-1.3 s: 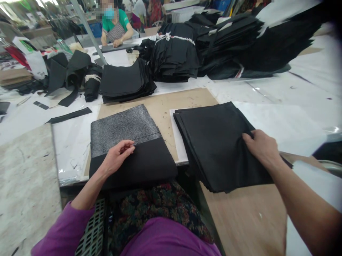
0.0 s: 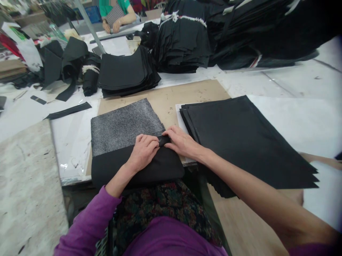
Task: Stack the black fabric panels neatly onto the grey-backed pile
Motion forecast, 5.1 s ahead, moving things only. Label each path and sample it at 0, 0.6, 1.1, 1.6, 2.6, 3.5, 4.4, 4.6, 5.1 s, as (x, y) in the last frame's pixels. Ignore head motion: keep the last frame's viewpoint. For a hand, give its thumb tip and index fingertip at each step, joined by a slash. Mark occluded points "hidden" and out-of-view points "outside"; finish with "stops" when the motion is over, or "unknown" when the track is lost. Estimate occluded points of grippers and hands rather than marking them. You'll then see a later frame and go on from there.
left hand: (159, 147)/(159, 147) (156, 146)/(162, 141) (157, 146)/(159, 133) (125, 154)/(124, 146) (153, 145)/(154, 139) (151, 142)/(156, 140) (137, 147)/(142, 143) (132, 149)/(138, 145) (128, 151)/(134, 146)
right hand: (167, 144)/(162, 136) (159, 147)/(153, 135) (161, 146)/(157, 133) (162, 144)/(158, 138) (163, 144)/(159, 138) (166, 138)/(162, 140) (159, 149)/(150, 140) (158, 149)/(148, 141) (143, 153)/(137, 144)

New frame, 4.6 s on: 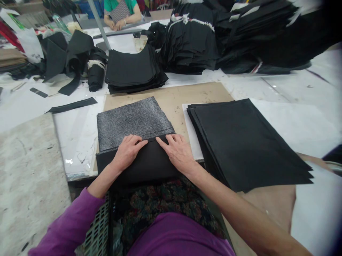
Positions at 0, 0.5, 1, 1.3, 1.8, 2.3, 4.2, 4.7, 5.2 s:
black fabric panel: (145, 162) (143, 161) (141, 161) (141, 162) (140, 162) (141, 164) (154, 164) (176, 171) (215, 127)
left hand: (141, 145)/(147, 142) (137, 148)/(142, 143) (124, 153)/(130, 147) (121, 153)/(127, 147) (109, 157)/(116, 152) (99, 157)/(105, 153) (114, 157)/(117, 154) unknown
right hand: (168, 146)/(157, 138) (152, 150)/(146, 141) (149, 150)/(140, 143) (135, 153)/(130, 146) (132, 154)/(124, 148) (122, 157)/(111, 151) (171, 142)/(171, 141) (142, 164)/(141, 157) (275, 102)/(260, 109)

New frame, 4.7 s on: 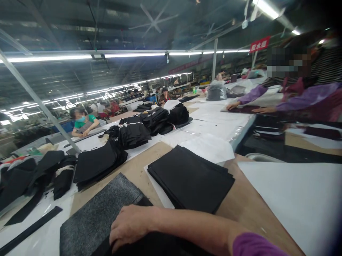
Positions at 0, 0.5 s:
black fabric panel: (150, 240) (155, 180)
right hand: (113, 255)/(112, 248) (167, 156)/(168, 160)

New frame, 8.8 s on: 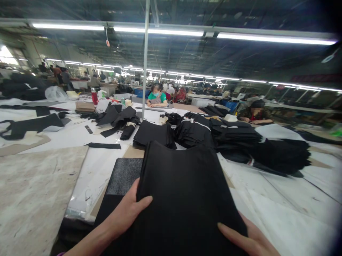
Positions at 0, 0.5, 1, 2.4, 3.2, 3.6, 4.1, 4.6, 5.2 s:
stack of black fabric panels: (184, 203) (152, 157) (153, 132) (156, 135) stops
pile of grey-backed panels: (126, 178) (126, 178) (126, 178) (144, 176) (145, 186) (145, 192) stops
black fabric panel: (112, 213) hidden hidden (139, 238) (139, 245) outside outside outside (117, 232)
left hand: (152, 195)/(148, 177) (137, 146)/(136, 142) (140, 131)/(136, 126) (112, 198)/(101, 189) (113, 208)/(110, 206) (113, 220)/(105, 215) (154, 227)/(157, 222) (170, 223)/(171, 224) (168, 225)/(173, 227)
right hand: (225, 222)/(214, 200) (170, 155)/(168, 149) (166, 139)/(170, 133) (168, 203)/(175, 203) (174, 216)/(176, 202) (176, 227)/(182, 211) (177, 225)/(175, 213) (180, 226)/(175, 216) (180, 228)/(177, 223)

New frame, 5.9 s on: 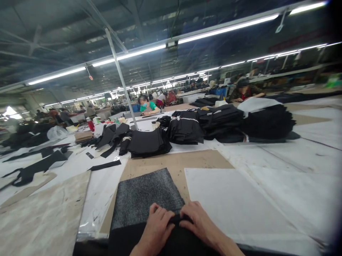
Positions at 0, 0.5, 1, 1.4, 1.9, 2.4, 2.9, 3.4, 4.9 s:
black fabric panel: (152, 238) (153, 239) (158, 244) (158, 238) (178, 233) outside (160, 254) (158, 254) outside
left hand: (170, 222)/(174, 218) (121, 238)/(121, 230) (162, 225)/(165, 213) (166, 219)/(170, 214) (162, 216)/(167, 214) (166, 218)/(170, 213) (167, 217)/(173, 216) (168, 220)/(174, 218) (145, 226)/(152, 221)
right hand: (182, 221)/(182, 220) (181, 220)/(181, 220) (179, 222)/(181, 225) (184, 219)/(179, 212) (182, 215)/(179, 217) (184, 215)/(180, 214) (187, 215)/(183, 216) (192, 221)/(183, 219) (174, 230)/(163, 217)

